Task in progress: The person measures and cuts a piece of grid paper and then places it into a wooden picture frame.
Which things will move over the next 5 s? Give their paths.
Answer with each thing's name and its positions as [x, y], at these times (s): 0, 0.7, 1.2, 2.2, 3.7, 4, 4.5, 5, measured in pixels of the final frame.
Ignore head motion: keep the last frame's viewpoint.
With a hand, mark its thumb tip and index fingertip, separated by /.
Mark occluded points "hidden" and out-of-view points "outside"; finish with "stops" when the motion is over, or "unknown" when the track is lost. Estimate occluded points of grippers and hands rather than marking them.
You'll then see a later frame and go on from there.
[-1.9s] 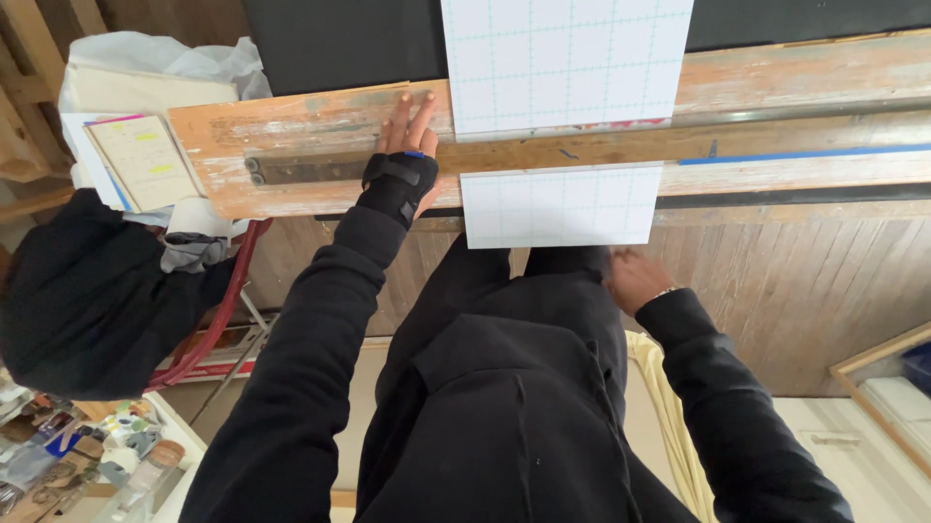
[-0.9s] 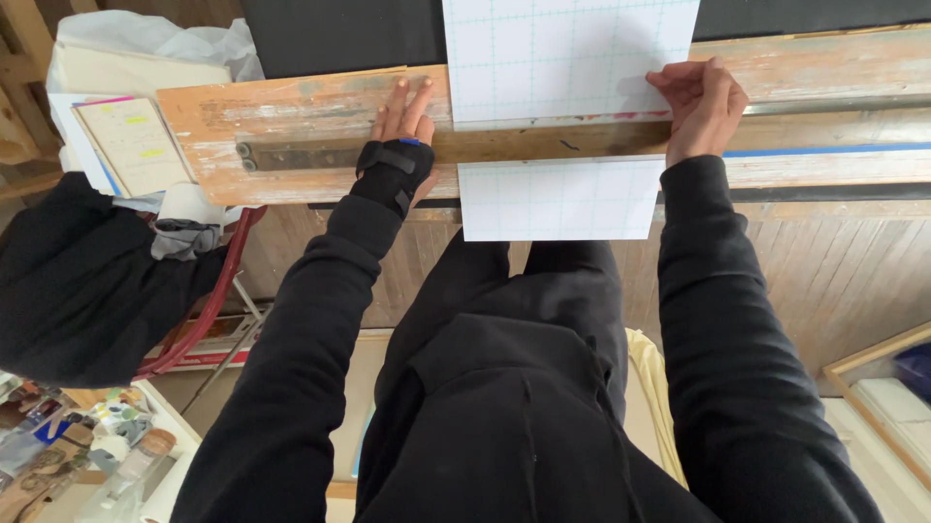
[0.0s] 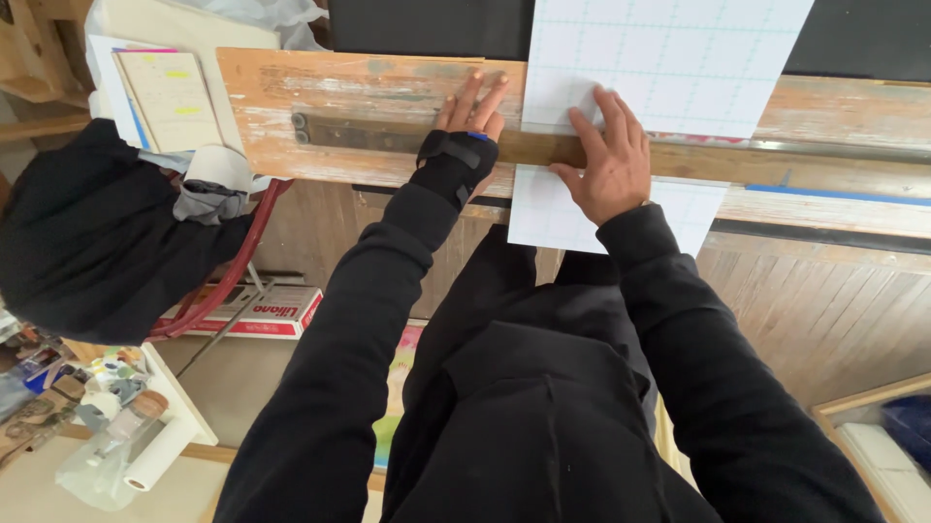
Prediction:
orange and black utility knife: hidden hidden hidden outside [562, 132] [548, 135] [550, 134] [555, 127]
left hand: [490, 128]/[497, 116] [497, 129]/[500, 109] [556, 181]/[561, 150] [675, 153]/[553, 150] [671, 150]/[537, 147] [671, 150]/[537, 146] [660, 149]/[532, 145] [657, 148]/[530, 143]
right hand: [557, 172]/[574, 115] [557, 175]/[564, 128] [567, 169]/[567, 128] [795, 210]/[798, 150] [585, 144]/[546, 109] [569, 147]/[530, 122] stops

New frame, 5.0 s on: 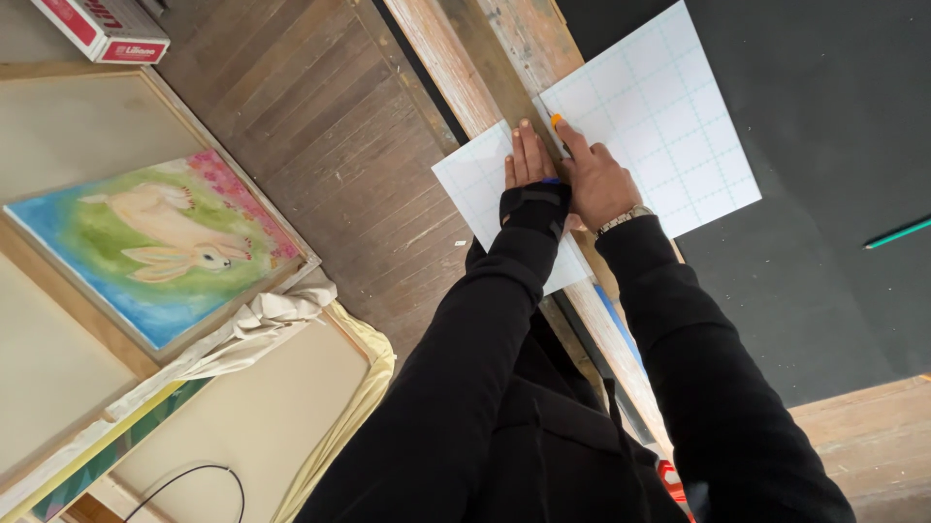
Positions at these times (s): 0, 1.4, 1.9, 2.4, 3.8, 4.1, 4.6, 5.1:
orange and black utility knife: [567, 141] [625, 243] [647, 284] [662, 312] [578, 129] [578, 124] [576, 133] [595, 168]
left hand: [585, 222]/[530, 134] [594, 229]/[536, 133] [592, 227]/[537, 134] [591, 227]/[537, 134] [600, 221]/[541, 125] stops
right hand: [563, 163]/[562, 122] [623, 263]/[620, 226] [644, 306]/[640, 273] [640, 353]/[659, 302] [583, 155]/[579, 106] [580, 152]/[577, 108] [581, 160]/[576, 116] [581, 209]/[594, 148]

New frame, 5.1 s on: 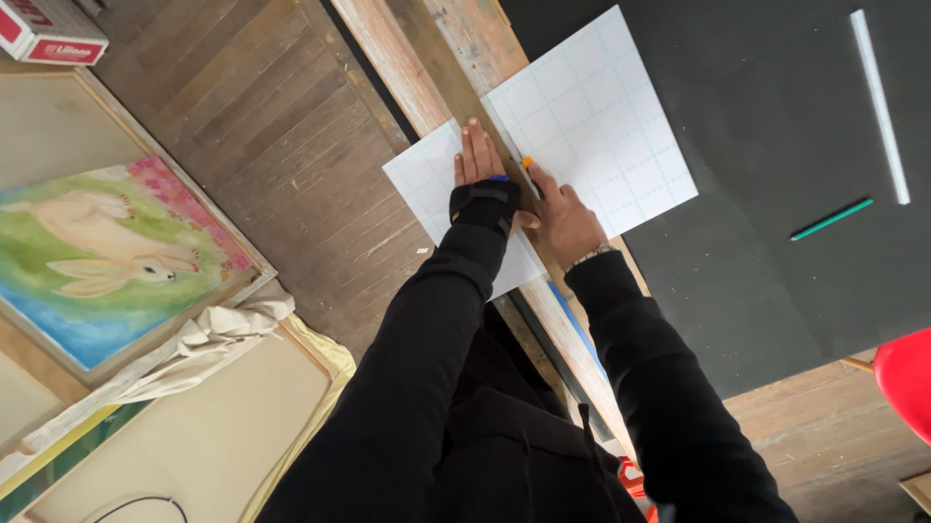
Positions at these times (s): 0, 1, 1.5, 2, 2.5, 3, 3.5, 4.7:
orange and black utility knife: [537, 182] [568, 241] [589, 278] [603, 301] [622, 333] [542, 189] [514, 141] [546, 201]
right hand: [525, 220]/[536, 162] [573, 262]/[565, 226] [576, 314]/[585, 264] [586, 338]/[600, 287] [604, 368]/[623, 312] [547, 216]/[545, 174] [518, 167]/[513, 122] [552, 226]/[545, 182]

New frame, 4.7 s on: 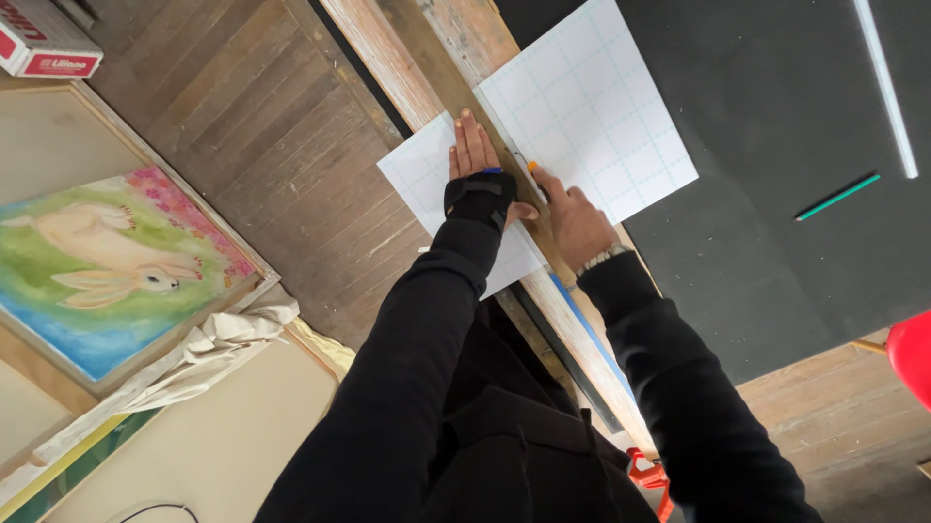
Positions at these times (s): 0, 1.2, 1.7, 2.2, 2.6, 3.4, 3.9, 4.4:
orange and black utility knife: [543, 186] [596, 284] [615, 313] [538, 179] [502, 126] [503, 126] [572, 248] [683, 293]
left hand: [539, 214]/[473, 122] [532, 211]/[467, 120] [529, 211]/[466, 119] [531, 216]/[466, 123] [528, 213]/[465, 124] [527, 209]/[468, 120] [528, 212]/[462, 116] [521, 209]/[455, 114]
right hand: [550, 211]/[541, 166] [601, 311]/[593, 267] [603, 343]/[609, 294] [541, 203]/[538, 162] [510, 153]/[501, 107] [510, 151]/[501, 105] [581, 270]/[569, 228] [659, 314]/[692, 289]

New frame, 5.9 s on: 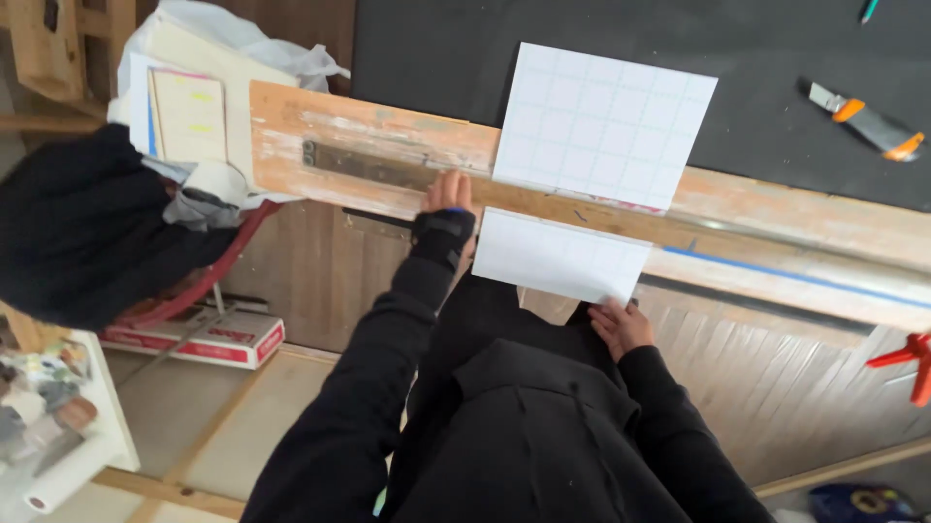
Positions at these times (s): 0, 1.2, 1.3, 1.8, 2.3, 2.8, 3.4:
white grid paper offcut: [560, 254] [582, 270] [588, 266] [584, 267] [656, 356] [758, 279] [777, 120]
left hand: [466, 218]/[462, 175] [440, 186]/[446, 160] [440, 186]/[446, 158] [439, 185]/[446, 156] [439, 171]/[443, 149] [496, 263]/[503, 232] [457, 262]/[452, 237]
right hand: [611, 303]/[604, 301] [586, 340]/[582, 340] [585, 339]/[581, 335] [571, 321]/[567, 324] [606, 397]/[611, 389] [666, 309]/[677, 298] [682, 198]/[688, 193]

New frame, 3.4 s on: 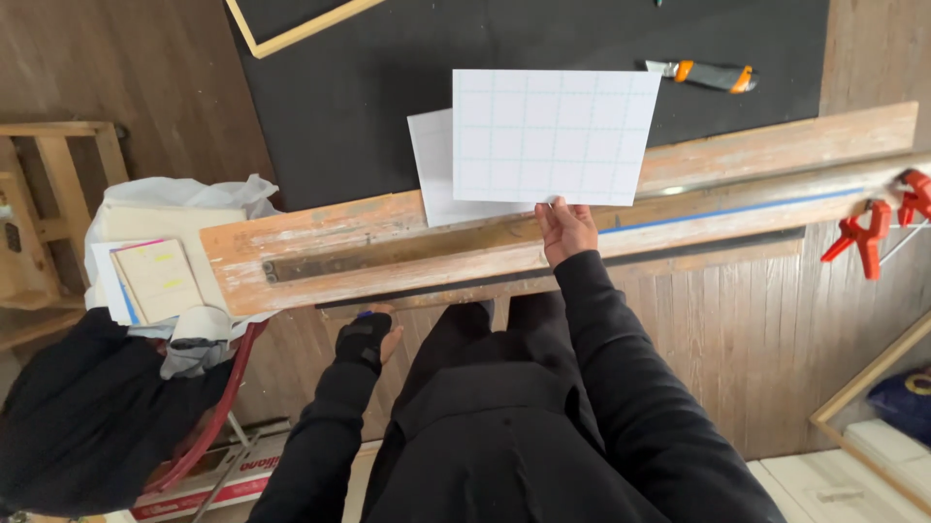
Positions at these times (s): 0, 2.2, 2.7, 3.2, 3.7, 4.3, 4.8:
white grid paper sheet: [435, 169] [435, 169] [435, 169] [435, 169] [435, 169] [435, 169] [493, 121]
wooden picture frame: [298, 15] [298, 15] [298, 15] [298, 15] outside [484, 86] [496, 125]
left hand: [400, 328]/[389, 308] [378, 160]/[322, 105] [382, 222]/[338, 178] [375, 103]/[332, 37] [347, 31]/outside [505, 166]/[501, 167] [422, 160]/[392, 144]

